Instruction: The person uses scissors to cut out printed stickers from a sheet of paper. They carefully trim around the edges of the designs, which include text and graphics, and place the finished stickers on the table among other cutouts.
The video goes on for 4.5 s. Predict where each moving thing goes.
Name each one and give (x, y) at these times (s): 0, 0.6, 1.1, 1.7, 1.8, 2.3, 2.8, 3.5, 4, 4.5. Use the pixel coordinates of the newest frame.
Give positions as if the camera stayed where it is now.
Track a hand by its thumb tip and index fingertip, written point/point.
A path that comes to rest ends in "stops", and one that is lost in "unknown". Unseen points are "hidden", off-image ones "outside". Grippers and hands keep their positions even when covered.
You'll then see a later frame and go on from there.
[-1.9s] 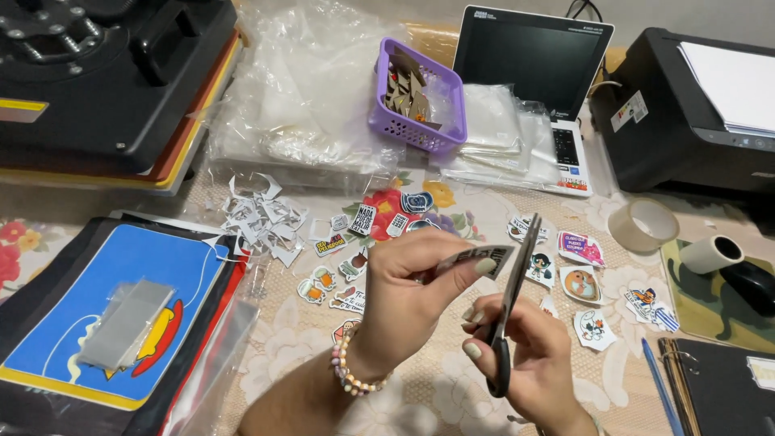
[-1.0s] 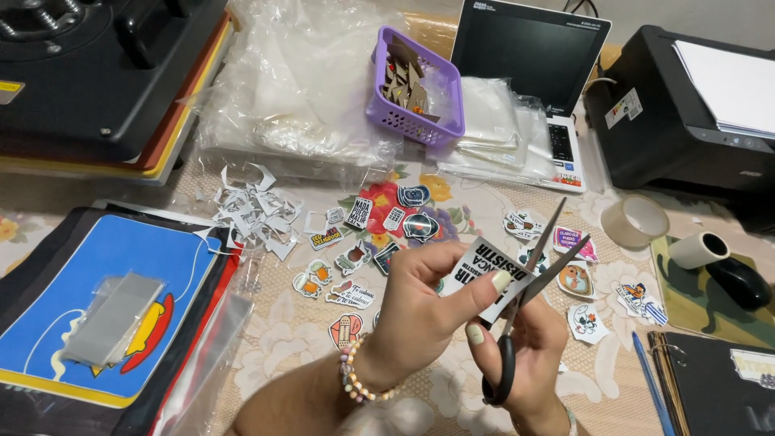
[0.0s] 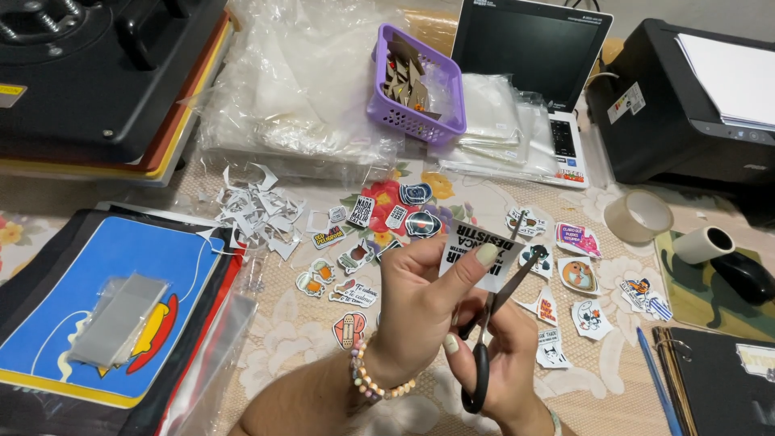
black-handled scissors: (488, 312) (495, 312) (496, 312) (502, 311) (502, 310) (508, 306) (510, 306) (518, 300) (523, 299) (540, 312)
white sticker with black INSISTIR text: (480, 257) (479, 259) (484, 263) (490, 269) (490, 270) (491, 274) (496, 274) (500, 278) (505, 280) (511, 288)
left hand: (491, 250)/(468, 283) (491, 255)/(469, 284) (495, 257)/(495, 269) (504, 266)/(502, 280) (502, 266)/(499, 284) (502, 269)/(498, 285) (507, 272)/(504, 286) (513, 277)/(518, 273) (520, 280)/(517, 288) (527, 289)/(523, 294)
right hand: (449, 336)/(455, 316) (455, 338)/(467, 329) (457, 338)/(469, 335) (464, 332)/(475, 335) (465, 330)/(472, 331) (467, 327)/(477, 328) (471, 322)/(480, 323) (483, 311)/(489, 303) (492, 316)/(494, 303) (504, 330)/(511, 328)

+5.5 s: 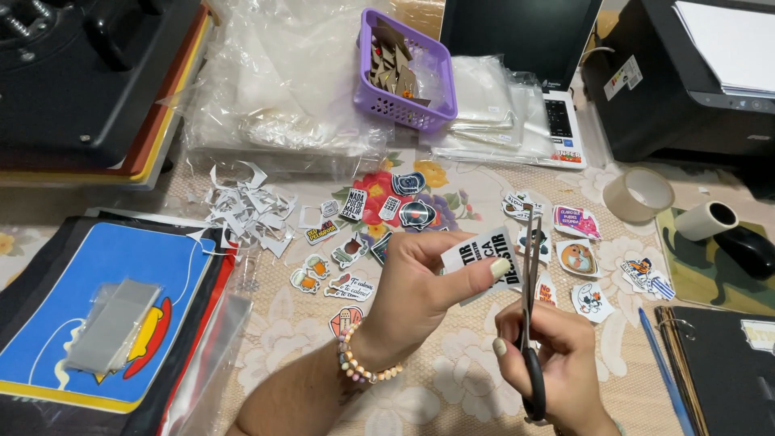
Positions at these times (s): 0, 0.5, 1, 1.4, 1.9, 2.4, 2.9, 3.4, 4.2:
black-handled scissors: (527, 315) (523, 319) (517, 318) (517, 318) (520, 329) (525, 332) (524, 334) (526, 337) (542, 326)
white sticker with black INSISTIR text: (482, 262) (486, 272) (485, 273) (485, 274) (489, 282) (495, 294) (494, 294) (495, 297) (521, 297)
left hand: (505, 267)/(505, 261) (503, 272)/(495, 282) (502, 271)/(486, 289) (502, 274)/(492, 286) (508, 286)/(506, 280) (514, 298)/(511, 293) (513, 296)/(509, 293) (513, 301)/(511, 283) (535, 305)/(530, 310)
right hand: (494, 338)/(509, 349) (487, 342)/(504, 347) (482, 337)/(497, 341) (482, 336)/(496, 341) (488, 351)/(502, 357) (491, 355)/(505, 358) (491, 358)/(505, 361) (494, 359)/(509, 369) (508, 339)/(515, 351)

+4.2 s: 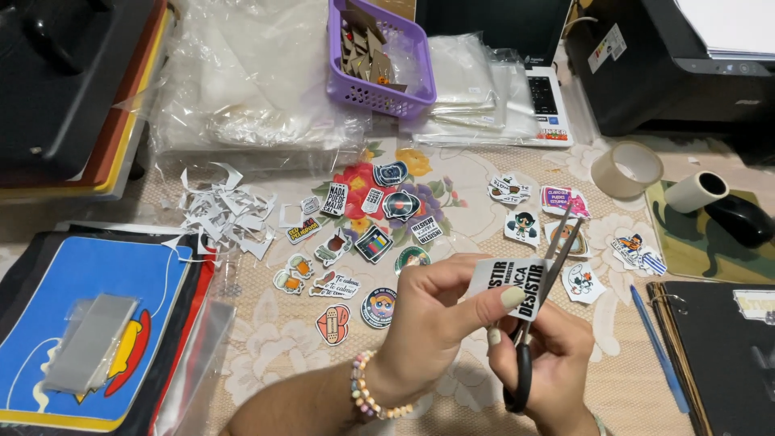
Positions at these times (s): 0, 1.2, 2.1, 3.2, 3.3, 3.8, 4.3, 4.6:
black-handled scissors: (532, 315) (541, 305) (555, 316) (521, 332) (519, 332) (517, 332) (515, 327) (517, 318)
white sticker with black INSISTIR text: (505, 288) (519, 289) (527, 290) (498, 277) (497, 277) (493, 276) (490, 274) (501, 265)
left hand: (519, 296)/(516, 301) (527, 303)/(520, 312) (524, 293)/(531, 280) (502, 273)/(507, 261) (498, 273)/(506, 261) (498, 269)/(505, 256) (495, 266)/(501, 257) (509, 284)/(502, 291)
right hand: (498, 330)/(505, 342) (510, 316)/(524, 330) (516, 329)/(524, 338) (489, 356)/(499, 361) (489, 357)/(498, 363) (484, 355)/(496, 365) (487, 356)/(494, 362) (486, 340)/(492, 348)

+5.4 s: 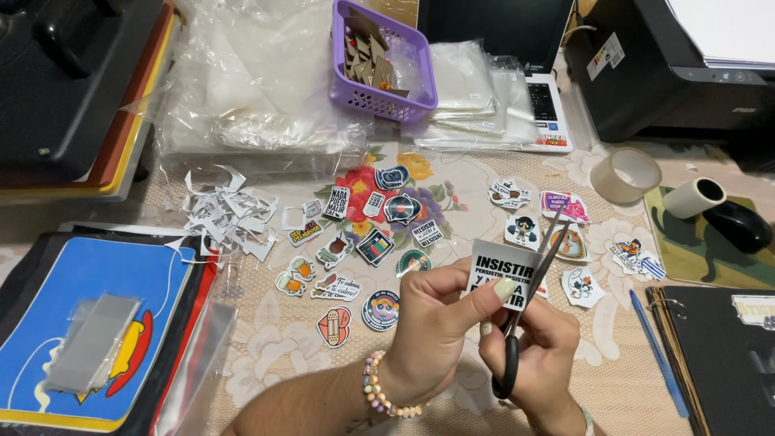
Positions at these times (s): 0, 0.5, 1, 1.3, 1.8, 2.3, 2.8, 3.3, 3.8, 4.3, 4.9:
black-handled scissors: (522, 302) (531, 306) (542, 315) (549, 334) (545, 358) (538, 346) (521, 336) (519, 336) (518, 334) (525, 325) (534, 311)
white sticker with black INSISTIR text: (503, 275) (509, 281) (518, 290) (520, 299) (511, 314) (520, 290) (508, 290) (506, 290) (505, 291) (506, 295) (512, 291)
left hand: (511, 287)/(501, 309) (515, 293)/(507, 314) (524, 302)/(511, 320) (518, 318)/(519, 311) (511, 333)/(506, 325) (522, 305)/(520, 298) (509, 296)/(506, 305) (511, 297)/(503, 309) (506, 299)/(467, 311) (512, 304)/(511, 305) (519, 301)/(513, 319)
right hand: (492, 324)/(500, 334) (498, 324)/(498, 323) (509, 334)/(509, 331) (514, 354)/(523, 360) (527, 384)/(546, 396) (504, 366)/(516, 378) (489, 360)/(501, 358) (491, 362)/(503, 369) (486, 355)/(499, 367) (492, 343)/(497, 350) (499, 329)/(507, 337)

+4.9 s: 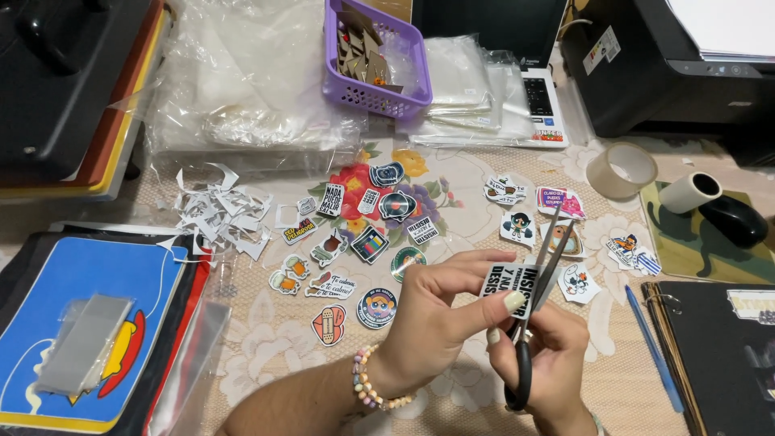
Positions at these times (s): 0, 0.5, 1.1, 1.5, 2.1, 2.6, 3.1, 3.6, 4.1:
black-handled scissors: (532, 309) (523, 318) (534, 311) (528, 311) (515, 312) (512, 318) (527, 323) (526, 342) (525, 338)
white sticker with black INSISTIR text: (510, 289) (509, 284) (513, 290) (509, 283) (507, 268) (500, 263) (509, 279) (511, 289) (510, 291)
left hand: (517, 299)/(510, 317) (516, 290)/(501, 321) (515, 299)/(523, 299) (516, 289)/(511, 302) (507, 276)/(481, 298) (502, 265)/(496, 282) (513, 284)/(512, 290) (518, 292)/(516, 295) (515, 298)/(513, 297)
right hand: (496, 327)/(504, 335) (486, 338)/(497, 346) (495, 330)/(503, 334) (490, 329)/(501, 341) (485, 339)/(486, 343) (478, 348)/(481, 351) (490, 347)/(502, 357) (493, 371)/(505, 379) (490, 360)/(503, 373)

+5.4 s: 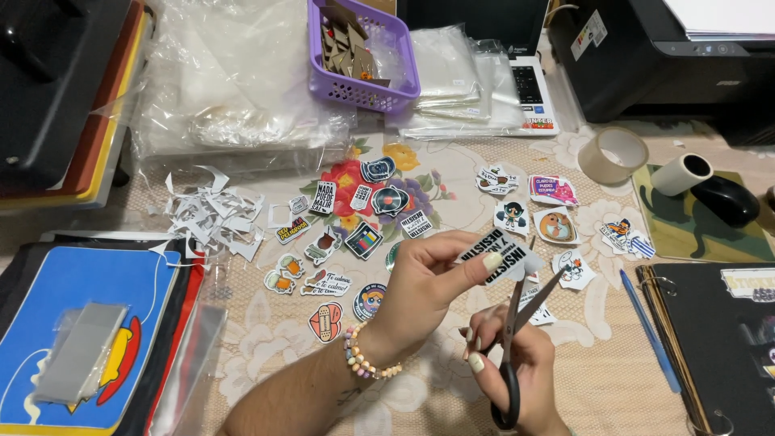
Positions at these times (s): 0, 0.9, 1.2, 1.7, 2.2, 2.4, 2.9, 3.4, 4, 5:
black-handled scissors: (510, 332) (607, 278) (610, 280) (577, 286) (574, 291) (578, 292) (424, 286) (349, 236) (385, 283) (453, 311)
white sticker with black INSISTIR text: (498, 259) (501, 267) (505, 274) (485, 285) (484, 292) (469, 276) (310, 231) (86, 303) (184, 250) (414, 277)
left hand: (496, 263)/(502, 258) (502, 279)/(496, 262) (506, 282)/(502, 268) (499, 263)/(494, 270) (501, 268)/(494, 277) (486, 254)/(483, 261) (294, 198)/(293, 190) (20, 281)/(15, 275) (183, 226)/(158, 212) (433, 257)/(416, 250)
right hand: (472, 352)/(481, 354) (525, 277)/(564, 284) (530, 280)/(567, 287) (509, 293)/(541, 297) (507, 299)/(541, 307) (507, 300)/(539, 306) (438, 307)/(440, 306) (359, 255)/(369, 258) (341, 327)/(368, 308) (416, 346)/(440, 342)

